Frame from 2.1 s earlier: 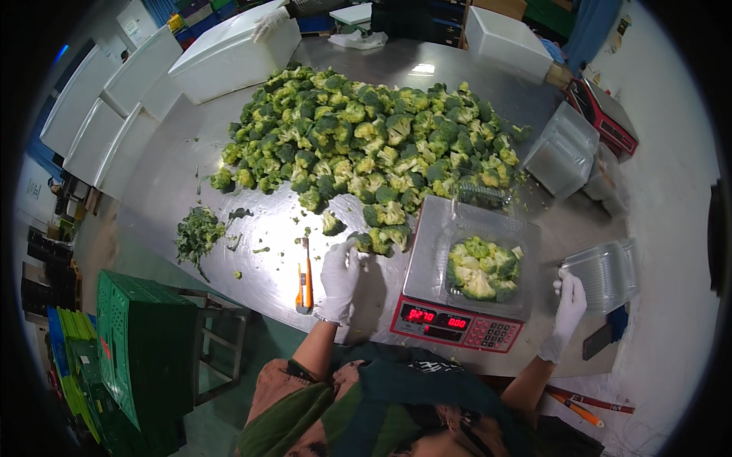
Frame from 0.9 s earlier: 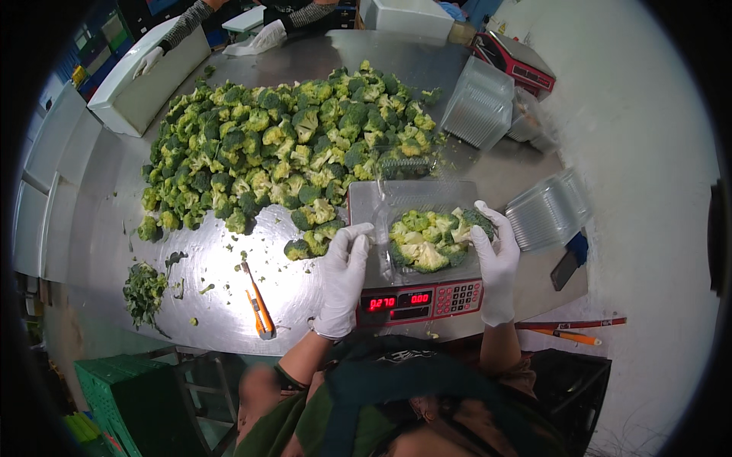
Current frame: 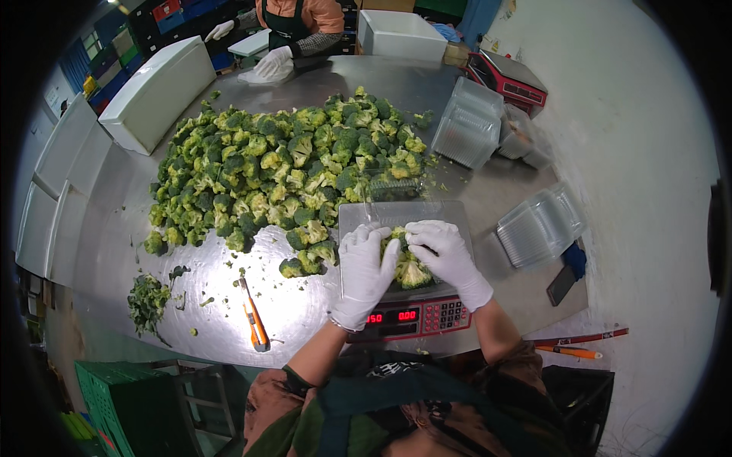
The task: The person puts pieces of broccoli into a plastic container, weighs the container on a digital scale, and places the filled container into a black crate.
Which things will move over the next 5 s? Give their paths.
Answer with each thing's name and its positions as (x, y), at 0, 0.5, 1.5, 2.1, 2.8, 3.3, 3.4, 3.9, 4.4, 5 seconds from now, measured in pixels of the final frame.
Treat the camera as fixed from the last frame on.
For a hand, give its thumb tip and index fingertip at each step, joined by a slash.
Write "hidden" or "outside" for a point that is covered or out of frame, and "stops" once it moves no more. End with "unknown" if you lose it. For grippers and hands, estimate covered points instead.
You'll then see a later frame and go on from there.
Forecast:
broccoli floret: (310, 262) (310, 262) (310, 262) (352, 283) (411, 263) stops
left hand: (394, 245)/(386, 230) (275, 287)/(285, 288) (307, 272)/(293, 257) (315, 278)/(345, 271) (411, 282)/(396, 235) (378, 273)/(366, 234) (340, 271)/(325, 241) (294, 288)/(302, 280) (296, 275)/(293, 268) (293, 234)/(289, 230)
right hand: (413, 248)/(410, 240) (489, 220)/(479, 221) (457, 215)/(444, 212) (343, 285)/(352, 259) (418, 270)/(417, 249) (419, 265)/(432, 239) (461, 253)/(471, 231) (492, 220)/(482, 218) (487, 216)/(477, 215) (523, 263)/(513, 259)

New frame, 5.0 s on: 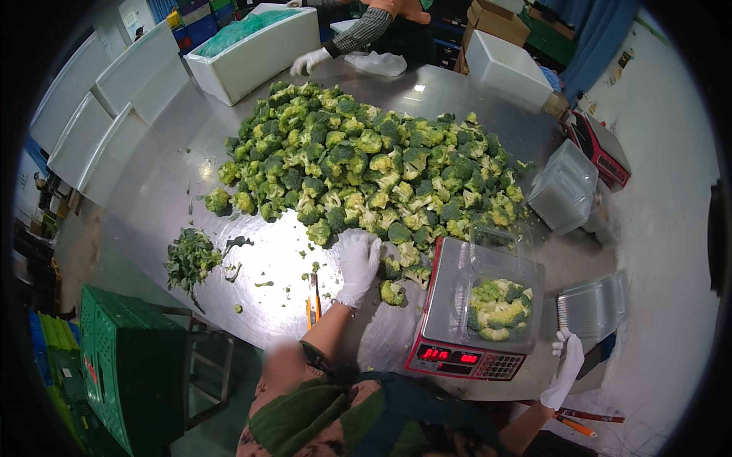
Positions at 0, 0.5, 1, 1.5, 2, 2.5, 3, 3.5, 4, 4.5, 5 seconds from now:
broccoli floret: hidden hidden (520, 323) (544, 309) (531, 289) (520, 293) stops
small pale broccoli piece: hidden hidden hidden hidden hidden hidden hidden hidden (513, 311) (538, 324) (374, 269)
left hand: (377, 244)/(373, 238) (359, 207)/(350, 200) (512, 325)/(510, 310) (508, 318)/(517, 290) (497, 322)/(507, 299) (503, 322)/(511, 284) (500, 327)/(514, 284) (446, 276)/(454, 267) (409, 278)/(416, 274) (486, 327)/(483, 289) (385, 270)/(382, 253)
right hand: (573, 336)/(565, 330) (566, 329)/(560, 323) (503, 334)/(524, 313) (530, 312)/(553, 291) (523, 292)/(538, 277) (518, 293)/(522, 291) (514, 295)/(517, 290) (539, 315)/(548, 301) (504, 328)/(517, 299) (537, 331)/(544, 315) (549, 321)/(554, 305)

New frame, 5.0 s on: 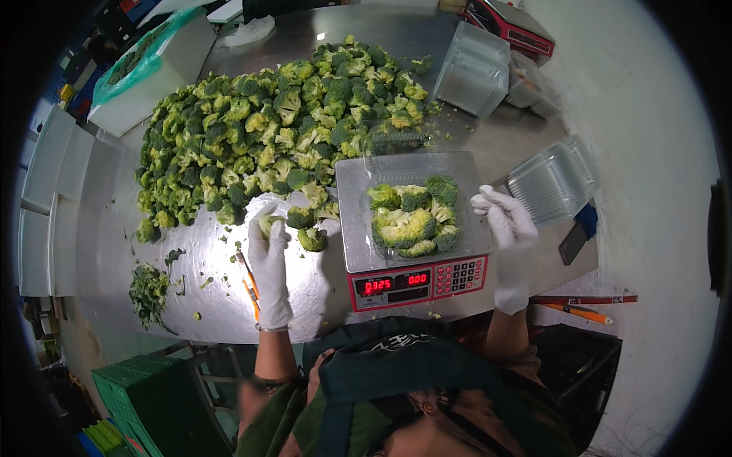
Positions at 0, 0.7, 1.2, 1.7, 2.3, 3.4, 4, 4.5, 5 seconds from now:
clear plastic clamshell container: (413, 213) (411, 206) (411, 216) (423, 212) (415, 216) (567, 398) (567, 385) hidden hidden
left hand: (278, 222)/(275, 207) (370, 227)/(367, 194) (349, 234)/(352, 216) (378, 245)/(365, 218) (372, 249)/(366, 221) (502, 378)/(514, 367) (490, 361)/(498, 349) (349, 300)/(347, 283) (296, 278)/(289, 266)
right hand: (487, 210)/(485, 189) (472, 122)/(445, 128) (465, 223)/(469, 198) (470, 239)/(464, 225) (465, 249)/(453, 258) (587, 406)/(581, 410) (611, 360)/(614, 359) (559, 180)/(563, 163) (437, 111)/(436, 96)

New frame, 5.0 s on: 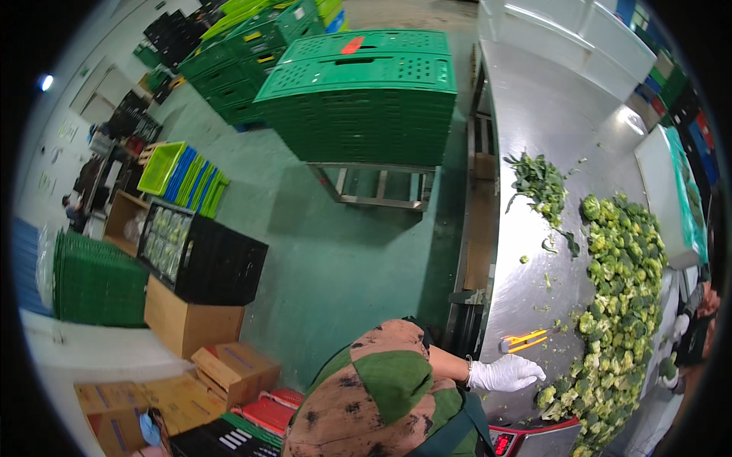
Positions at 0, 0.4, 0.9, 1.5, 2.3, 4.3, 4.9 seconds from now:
large broccoli floret: hidden hidden hidden hidden (588, 358) outside outside
left hand: (530, 381)/(539, 377) (507, 386)/(519, 383) (539, 335)/(546, 334) (598, 318)/(605, 314) (577, 347)/(600, 344) (545, 287)/(563, 265) (569, 339)/(590, 331)

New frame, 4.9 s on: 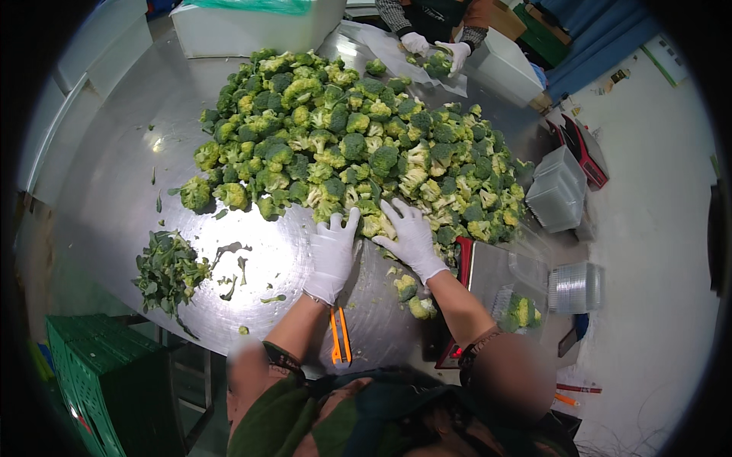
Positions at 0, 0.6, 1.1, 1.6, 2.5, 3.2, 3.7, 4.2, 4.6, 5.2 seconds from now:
large broccoli floret: (377, 225) (454, 221) (540, 302) (528, 300) (533, 298) (537, 303) (539, 298) (527, 296) (536, 295) (536, 295)
broccoli floret: hidden (381, 230) (529, 301) (521, 305) hidden hidden hidden hidden hidden hidden
left hand: (356, 241)/(352, 211) (382, 245)/(372, 225) (524, 316)/(530, 285) (519, 314)/(534, 282) (510, 326)/(523, 318) (505, 307)/(517, 284) (511, 333)/(527, 305) (510, 330)/(533, 284) (505, 335)/(529, 280) (507, 310)/(527, 285)
right hand: (377, 237)/(385, 200) (442, 231)/(455, 200) (529, 311)/(555, 292) (527, 316)/(541, 302) (532, 310)/(529, 301) (538, 319)/(545, 305) (536, 317)/(536, 305) (531, 297)/(531, 285) (515, 333)/(528, 315) (520, 337)/(525, 330)

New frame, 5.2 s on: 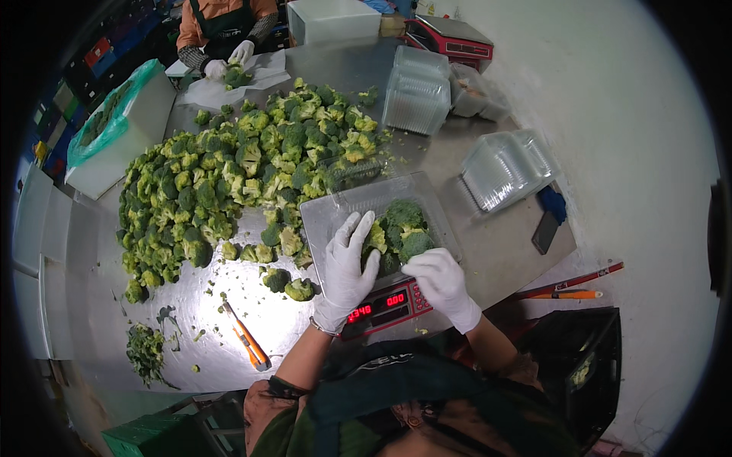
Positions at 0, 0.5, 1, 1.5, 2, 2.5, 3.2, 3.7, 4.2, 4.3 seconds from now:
broccoli floret: (300, 289) (300, 289) (305, 290) (293, 287) (394, 257) (389, 250) stops
left hand: (374, 252)/(368, 215) (367, 264)/(344, 220) (313, 298)/(298, 272) (285, 282)/(288, 279) (332, 286)/(331, 263) (370, 244)/(370, 214) (295, 264)/(280, 236) (291, 279)/(301, 270) (254, 262)/(241, 254) (273, 257)/(258, 247)
right hand: (417, 272)/(411, 263) (428, 252)/(427, 235) (477, 246)/(471, 239) (445, 265)/(438, 259) (400, 270)/(408, 234) (393, 273)/(404, 247) (467, 233)/(471, 209) (448, 181)/(439, 178) (472, 198)/(461, 195) (482, 200)/(470, 197)

